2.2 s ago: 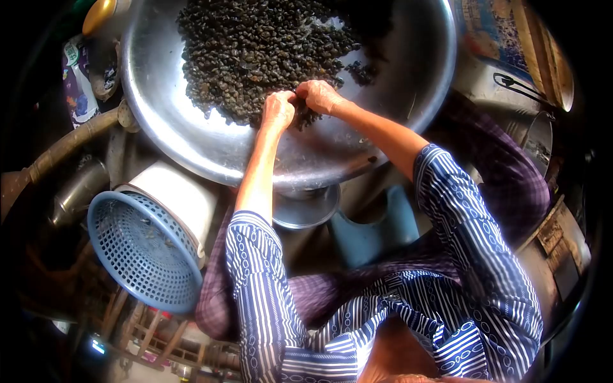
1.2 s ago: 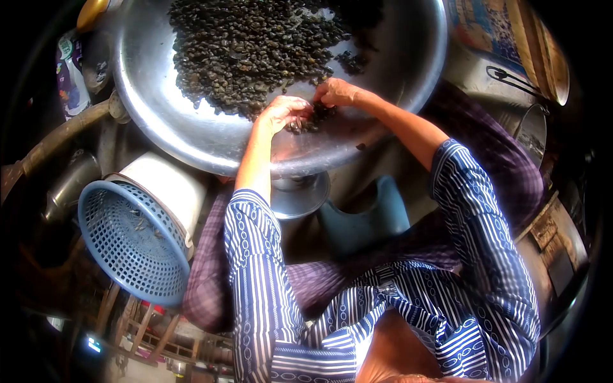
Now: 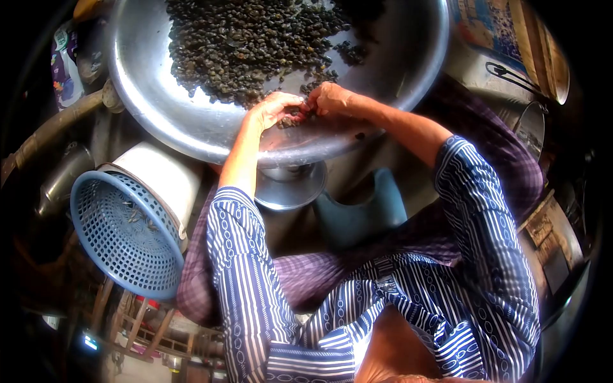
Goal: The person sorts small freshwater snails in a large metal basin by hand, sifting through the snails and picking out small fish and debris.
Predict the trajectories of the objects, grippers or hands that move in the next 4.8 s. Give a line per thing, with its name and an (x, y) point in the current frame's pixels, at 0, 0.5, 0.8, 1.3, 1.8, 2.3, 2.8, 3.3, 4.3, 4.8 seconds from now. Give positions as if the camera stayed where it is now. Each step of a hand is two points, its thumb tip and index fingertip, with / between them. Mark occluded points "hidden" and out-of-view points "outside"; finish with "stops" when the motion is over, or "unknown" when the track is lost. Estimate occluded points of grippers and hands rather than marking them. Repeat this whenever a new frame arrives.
left hand: (302, 101)/(307, 106) (298, 81)/(303, 80) (274, 68)/(278, 66) (271, 91)/(277, 89) (267, 88)/(270, 80) (260, 87)/(265, 75) (265, 88)/(272, 80) (277, 93)/(279, 89) (298, 119)/(303, 106) (293, 131)/(304, 116)
right hand: (321, 103)/(311, 109) (316, 100)/(310, 107) (317, 98)/(316, 99) (303, 94)/(293, 90) (295, 84)/(287, 80) (296, 85)/(284, 77) (294, 87)/(285, 81) (294, 91)/(288, 91) (309, 115)/(309, 112) (321, 102)/(320, 100)

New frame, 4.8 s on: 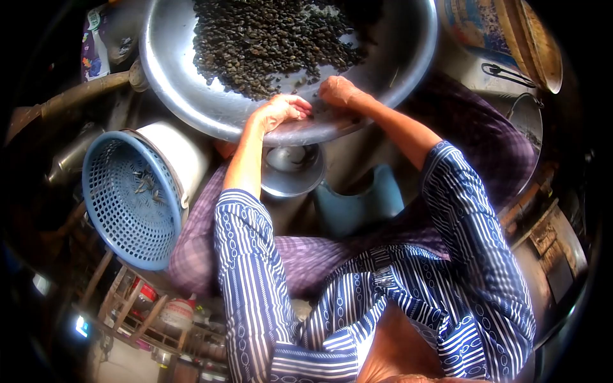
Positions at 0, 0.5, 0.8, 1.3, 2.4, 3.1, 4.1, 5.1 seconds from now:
large metal basin: (288, 44) (288, 44) (288, 44) (293, 23) (292, 26) (297, 20) (300, 22) (288, 33)
pile of small dark snails: (274, 40) (274, 40) (274, 40) (274, 40) (274, 40) (289, 13) (284, 19) (275, 23)
left hand: (298, 118)/(310, 106) (288, 132)/(299, 123) (291, 163)/(300, 155) (348, 130)/(353, 101) (229, 116)/(231, 109) (329, 67)/(328, 52) (269, 79)/(271, 74) (318, 49)/(323, 41)
right hand: (326, 96)/(325, 95) (327, 84)/(322, 82) (336, 93)/(335, 92) (386, 70)/(386, 70) (305, 118)/(307, 118) (365, 80)/(368, 80) (366, 82)/(368, 80) (335, 63)/(329, 56)

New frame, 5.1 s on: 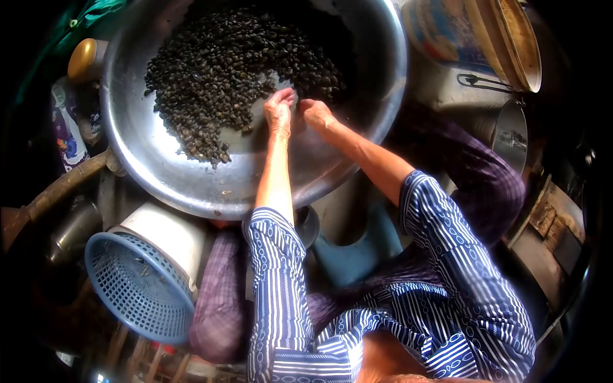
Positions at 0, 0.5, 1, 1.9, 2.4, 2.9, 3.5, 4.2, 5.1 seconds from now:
left hand: (286, 100)/(289, 89) (287, 114)/(297, 102) (276, 118)/(288, 109) (275, 141)/(283, 136) (278, 162)/(284, 162) (275, 217)/(282, 213) (266, 149)/(275, 141) (265, 118)/(275, 108) (265, 173)/(271, 176)
right hand: (306, 113)/(299, 104) (308, 114)/(299, 109) (302, 122)/(302, 121) (288, 132)/(286, 133) (284, 154)/(281, 156) (270, 204)/(275, 197) (302, 117)/(294, 114) (278, 114)/(281, 111) (266, 186)/(264, 184)

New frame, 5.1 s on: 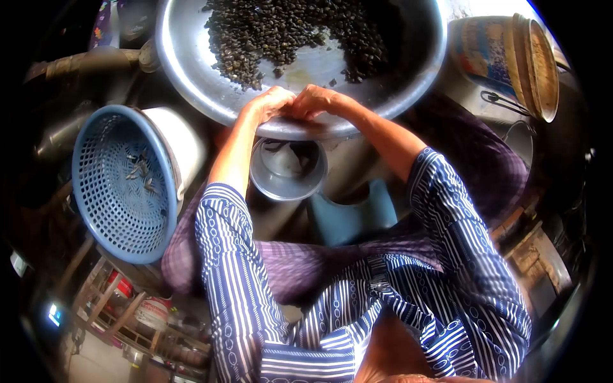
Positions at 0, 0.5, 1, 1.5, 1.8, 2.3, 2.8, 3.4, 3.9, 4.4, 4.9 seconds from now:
large metal basin: (301, 43) (301, 43) (307, 24) (313, 29) (312, 35) (310, 33) (316, 25) stops
pile of small dark snails: (291, 30) (291, 30) (291, 30) (305, 18) (303, 24) (298, 20) (310, 9) (313, 6) (311, 7) (318, 4) (313, 5)
left hand: (298, 104)/(301, 109) (287, 158)/(295, 152) (267, 96)/(266, 94) (274, 98)/(273, 99) stops
right hand: (295, 115)/(293, 114) (301, 155)/(297, 154) (367, 87)/(360, 83) (354, 63)/(361, 46) (290, 101)/(289, 75) (381, 49)/(385, 32) (336, 63)/(332, 38) (335, 43)/(325, 28) (373, 53)/(368, 39) (392, 31)/(388, 29) (347, 38)/(348, 34)

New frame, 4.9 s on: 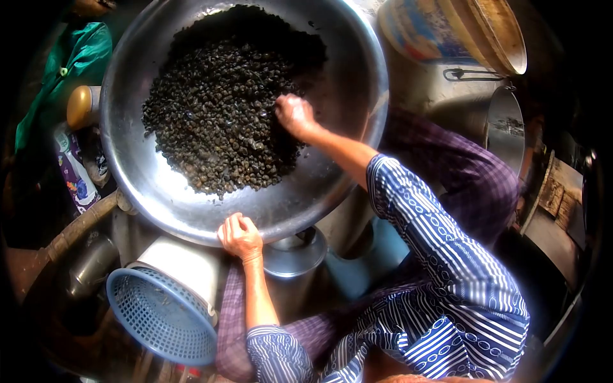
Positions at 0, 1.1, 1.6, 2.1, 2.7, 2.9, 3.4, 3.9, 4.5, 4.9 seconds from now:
large metal basin: (244, 111) (252, 125) (267, 124) (265, 112) (269, 113) (266, 114) (271, 119) (273, 120) (269, 126) (263, 127)
pile of small dark snails: (228, 101) (243, 115) (258, 109) (251, 99) (257, 100) (250, 102) (253, 107) (252, 108) (249, 108) (239, 116)
left hand: (239, 217)/(240, 216) (196, 213)/(196, 209) (247, 186)/(246, 179) (327, 120)/(324, 93) (304, 137)/(301, 126) (352, 118)/(352, 100) (261, 179)/(268, 169) (312, 169)/(314, 164) (233, 183)/(232, 182) (307, 93)/(286, 74)
right hand: (278, 110)/(277, 103) (359, 134)/(361, 134) (360, 163)/(363, 163) (363, 156)/(367, 156) stops

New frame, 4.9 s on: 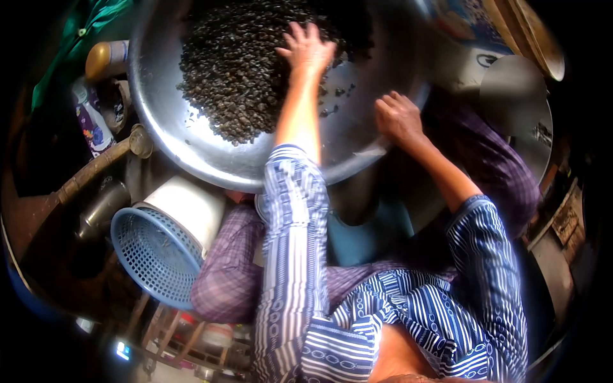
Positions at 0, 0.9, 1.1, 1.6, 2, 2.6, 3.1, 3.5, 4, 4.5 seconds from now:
large metal basin: (280, 69) (289, 54) (290, 54) (290, 57) (288, 52) (284, 50) (292, 48) (287, 61) (292, 51) (294, 61)
pile of small dark snails: (259, 61) (276, 43) (277, 44) (277, 50) (275, 47) (274, 44) (283, 45) (267, 56) (277, 47) (288, 53)
left hand: (331, 43)/(309, 23) (291, 78)/(288, 67) (305, 68)/(295, 46) (256, 123)/(265, 113) (298, 21)/(270, 3) (345, 97)/(352, 74) (339, 24)/(330, 7) (377, 59)/(372, 38) (313, 90)/(305, 66) (326, 147)/(318, 124)

